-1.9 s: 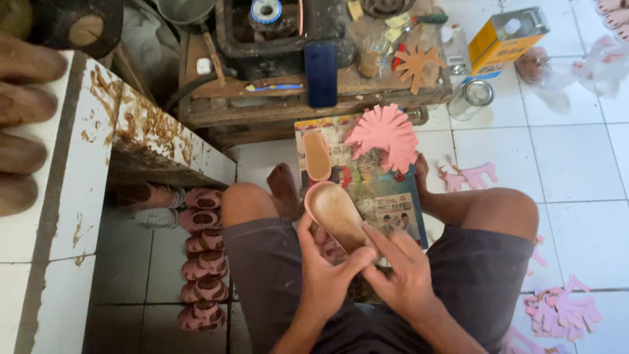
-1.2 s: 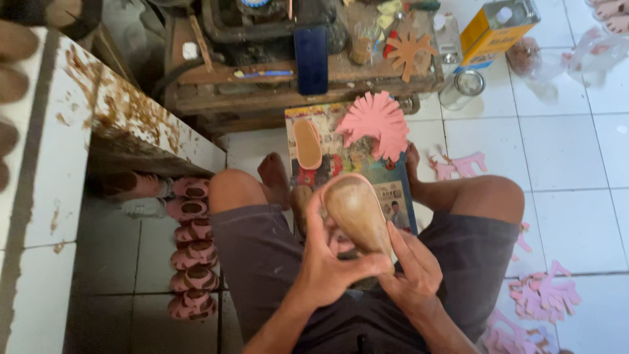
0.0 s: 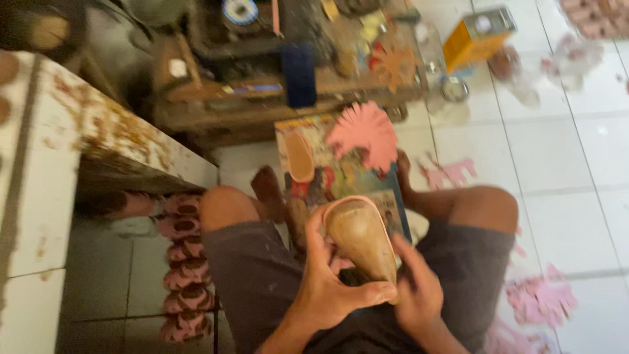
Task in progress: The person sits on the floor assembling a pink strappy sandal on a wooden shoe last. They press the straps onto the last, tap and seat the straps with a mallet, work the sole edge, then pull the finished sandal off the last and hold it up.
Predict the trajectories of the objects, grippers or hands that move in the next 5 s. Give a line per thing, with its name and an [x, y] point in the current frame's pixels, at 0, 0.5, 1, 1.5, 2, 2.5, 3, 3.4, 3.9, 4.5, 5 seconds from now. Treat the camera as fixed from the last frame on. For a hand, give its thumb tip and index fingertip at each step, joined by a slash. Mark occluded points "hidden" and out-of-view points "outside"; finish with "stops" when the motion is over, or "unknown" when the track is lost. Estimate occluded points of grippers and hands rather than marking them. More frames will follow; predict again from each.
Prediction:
wooden shoe last with insole: [361, 239] [363, 225] [334, 197] [375, 157] [374, 146] [292, 134] [272, 128] [307, 191] [345, 288] outside outside
pink fan-shaped strappy sandal upper: [366, 130] [366, 130] [366, 130] [357, 121] [368, 48] outside outside [288, 157] [343, 256] [356, 329] outside
left hand: [385, 290]/[339, 205] [385, 266]/[342, 196] [347, 212]/[316, 175] [391, 183]/[375, 137] [387, 164]/[374, 126] [310, 144]/[293, 106] [281, 134]/[257, 114] [326, 199]/[312, 154] [360, 322]/[359, 259] outside/[361, 299] outside/[314, 334]
right hand: [384, 269]/[394, 238] [373, 261]/[396, 232] [371, 171]/[376, 149] [367, 132]/[364, 123] [378, 59]/[373, 59] outside outside [311, 170]/[297, 160] [349, 263]/[361, 226] [361, 338]/[353, 306] outside/[361, 341]

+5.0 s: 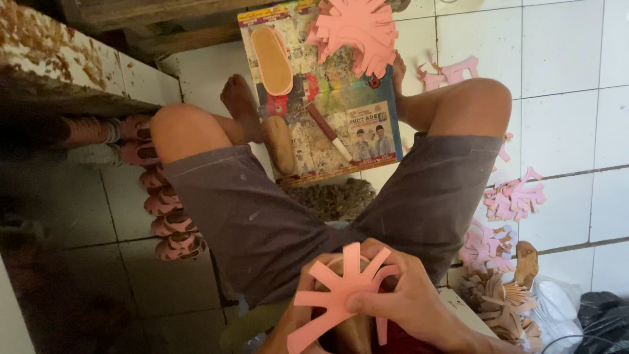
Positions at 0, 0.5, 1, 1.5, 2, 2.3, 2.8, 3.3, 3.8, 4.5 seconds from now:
wooden shoe last with insole: [354, 317] [351, 316] [349, 319] [349, 314] [349, 315] [350, 315] [348, 314] [348, 316] [348, 321] [325, 335]
pink fan-shaped strappy sandal upper: [348, 290] [345, 284] [343, 288] [341, 284] [342, 281] [344, 283] [340, 282] [340, 284] [339, 289] [327, 305]
left hand: [319, 293]/[302, 257] [332, 307]/[335, 269] [340, 306]/[337, 271] [337, 300]/[336, 268] [334, 301]/[337, 269] [342, 302]/[342, 271] [336, 298]/[339, 269] [336, 302]/[339, 272] [332, 311]/[332, 277] [305, 328]/[294, 289]
right hand: [351, 301]/[349, 273] [350, 301]/[351, 276] [358, 303]/[343, 271] [352, 300]/[349, 280] [352, 303]/[345, 280] [357, 303]/[348, 275] [351, 304]/[337, 278] [351, 305]/[342, 280] [360, 307]/[345, 250] [377, 304]/[374, 310]

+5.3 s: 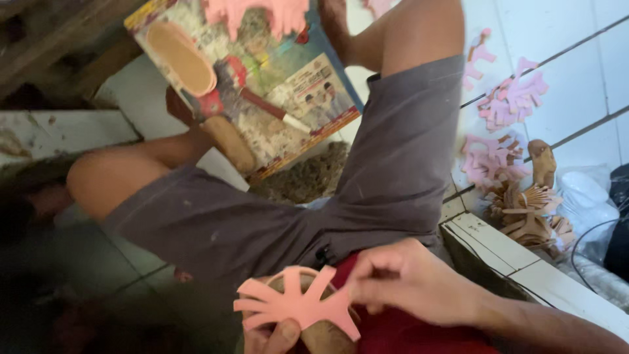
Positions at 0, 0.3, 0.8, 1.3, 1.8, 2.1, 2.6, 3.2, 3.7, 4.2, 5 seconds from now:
wooden shoe last with insole: [318, 328] [320, 324] [317, 332] [310, 335] [331, 317] [345, 308] [349, 291] [328, 285] [357, 294] [365, 308] [333, 301]
pink fan-shaped strappy sandal upper: [300, 308] [301, 306] [299, 316] [302, 334] [322, 291] [345, 289] [348, 263] [319, 262] [360, 266] [372, 292] [328, 283]
left hand: [294, 320]/[268, 278] [294, 324]/[283, 275] [292, 321]/[276, 283] [301, 314]/[296, 272] [317, 311]/[317, 260] [332, 299]/[324, 270] [314, 271]/[325, 266] [297, 266]/[309, 252] [325, 270]/[334, 274] [336, 283]/[345, 276] [322, 294]/[301, 242]
right hand: [359, 291]/[356, 293] [343, 283]/[343, 291] [334, 290]/[332, 291] [337, 329]/[253, 266] [329, 309]/[310, 274] [352, 293]/[330, 264] [363, 263]/[341, 228] [327, 266]/[312, 236] [383, 263]/[354, 242] [401, 295]/[375, 269] [345, 304]/[323, 225]

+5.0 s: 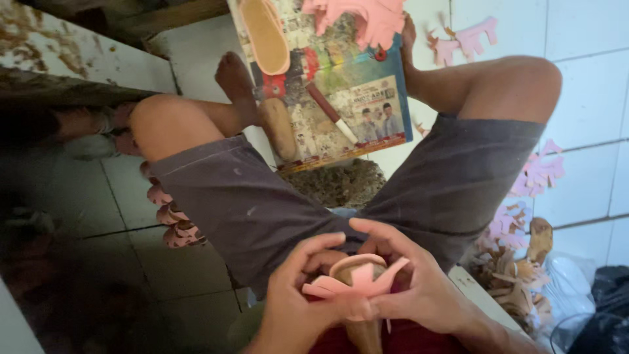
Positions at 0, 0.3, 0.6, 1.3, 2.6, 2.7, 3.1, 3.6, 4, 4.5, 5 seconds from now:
wooden shoe last with insole: [361, 310] [362, 319] [363, 325] [365, 323] [363, 331] [366, 337] [362, 321] [342, 321] [339, 321] [349, 331] [353, 320]
pink fan-shaped strappy sandal upper: [360, 291] [362, 302] [370, 308] [371, 311] [374, 329] [376, 337] [366, 323] [340, 309] [338, 311] [349, 331] [352, 313]
left hand: [361, 300]/[344, 244] [361, 300]/[354, 271] [367, 309]/[360, 277] [369, 315]/[359, 277] [356, 333]/[361, 304] [338, 327]/[359, 323] [369, 338]/[356, 297] [323, 307]/[318, 274] [319, 311]/[314, 276] [330, 337]/[330, 289] [344, 315]/[338, 279]
right hand: [370, 316]/[360, 234] [376, 291]/[355, 237] [373, 264]/[381, 262] [366, 257]/[374, 268] [403, 336]/[381, 311] [404, 347]/[382, 322] [394, 315]/[370, 295] [365, 279]/[355, 273] [362, 274]/[363, 279] [369, 296]/[312, 240] [396, 313]/[367, 267]

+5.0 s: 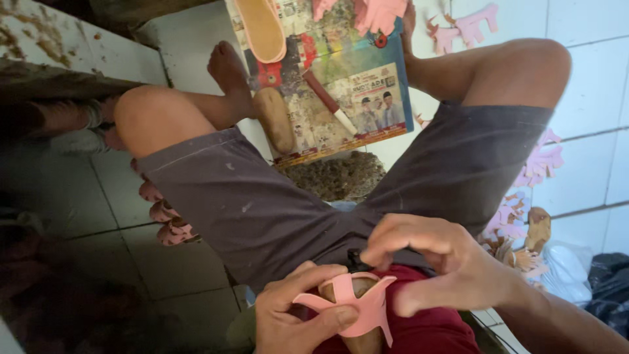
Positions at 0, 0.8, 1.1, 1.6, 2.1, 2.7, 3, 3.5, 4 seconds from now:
wooden shoe last with insole: [359, 317] [368, 325] [372, 315] [379, 312] [385, 317] [375, 318] [383, 334] [380, 311] [334, 241]
pink fan-shaped strappy sandal upper: [358, 310] [371, 320] [376, 310] [380, 298] [388, 310] [375, 313] [385, 329] [381, 300] [328, 239]
left hand: [349, 312]/[341, 274] [373, 339]/[375, 324] [376, 326]/[364, 277] [351, 294]/[354, 287] [361, 292]/[415, 223] [356, 285]/[356, 295] [363, 313]/[369, 279] [366, 317]/[364, 283] [311, 246]/[332, 169]
right hand: [406, 310]/[374, 262] [386, 301]/[348, 269] [395, 294]/[355, 204] [405, 296]/[388, 261] [420, 313]/[396, 272] [402, 322]/[378, 277] [399, 342]/[379, 298] [402, 313]/[382, 228] [389, 216]/[379, 178]

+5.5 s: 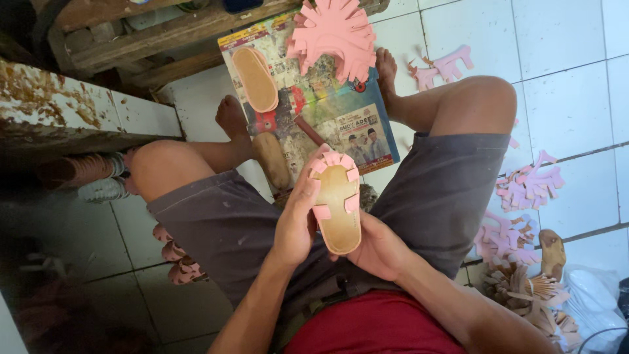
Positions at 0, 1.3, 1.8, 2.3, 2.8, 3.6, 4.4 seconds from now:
wooden shoe last with insole: [336, 205] [352, 128] [359, 134] stops
pink fan-shaped strappy sandal upper: [334, 172] [357, 114] stops
pink heel and ankle strap piece: [513, 141] [513, 141] [518, 122] [518, 123] [516, 147] [324, 213] [320, 217]
left hand: [310, 177]/[326, 147] [362, 141]/[333, 126] [329, 160]/[309, 141] unknown
right hand: [350, 208]/[325, 210] [495, 151]/[500, 145] [502, 122]/[522, 116] [489, 128]/[510, 123] [520, 137]/[519, 140] [371, 246]/[349, 227] [350, 228]/[358, 225]

